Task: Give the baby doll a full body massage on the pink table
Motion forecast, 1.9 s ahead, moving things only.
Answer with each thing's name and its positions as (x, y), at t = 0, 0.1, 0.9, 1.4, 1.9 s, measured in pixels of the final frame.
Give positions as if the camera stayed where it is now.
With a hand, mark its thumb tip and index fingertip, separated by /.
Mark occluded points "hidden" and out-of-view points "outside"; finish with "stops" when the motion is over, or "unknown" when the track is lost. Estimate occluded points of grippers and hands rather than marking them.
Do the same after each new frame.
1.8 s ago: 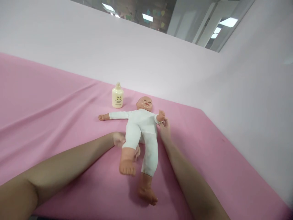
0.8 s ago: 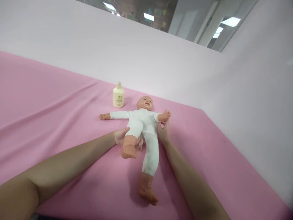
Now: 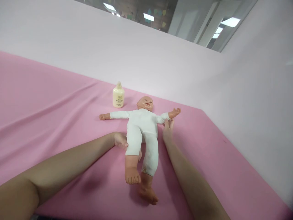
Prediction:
left hand: (128, 142)/(133, 150) (129, 141)/(133, 148) (127, 143)/(130, 161) (126, 154)/(134, 156) (128, 151)/(136, 162)
right hand: (166, 118)/(168, 115) (167, 118)/(169, 116) (173, 118)/(177, 116) (173, 118)/(177, 116) (175, 118)/(177, 115)

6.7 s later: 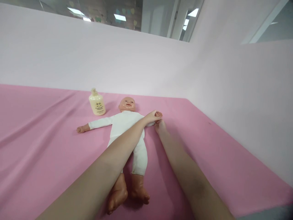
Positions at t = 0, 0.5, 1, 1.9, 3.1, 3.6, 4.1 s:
left hand: (161, 119)/(160, 114) (161, 113)/(159, 115) (161, 111)/(161, 115) (162, 112)/(161, 117) (165, 116)/(161, 116) (160, 116)/(159, 115) (157, 108)/(157, 114)

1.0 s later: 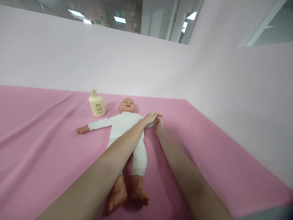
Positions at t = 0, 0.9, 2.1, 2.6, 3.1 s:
left hand: (160, 112)/(160, 116) (161, 113)/(160, 118) (164, 117)/(161, 117) (159, 117)/(159, 116) (156, 109)/(156, 115)

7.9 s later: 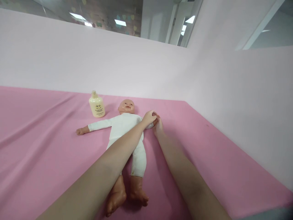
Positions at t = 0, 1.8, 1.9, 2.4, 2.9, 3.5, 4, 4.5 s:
left hand: (155, 117)/(157, 115) (157, 122)/(159, 119) (157, 122)/(160, 119) (155, 119)/(158, 118) (158, 114)/(154, 117) (154, 111)/(156, 112) stops

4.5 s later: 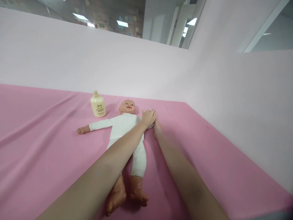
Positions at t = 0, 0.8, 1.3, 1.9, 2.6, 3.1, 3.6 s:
left hand: (155, 112)/(156, 112) (156, 113)/(157, 113) (155, 114)/(156, 113) (153, 113)/(154, 116) (157, 116)/(157, 118) stops
right hand: (154, 114)/(150, 115) (157, 114)/(154, 112) (155, 116)/(154, 116) (155, 117)/(156, 117) (162, 115)/(155, 115) (161, 116)/(155, 115) (155, 115)/(153, 115)

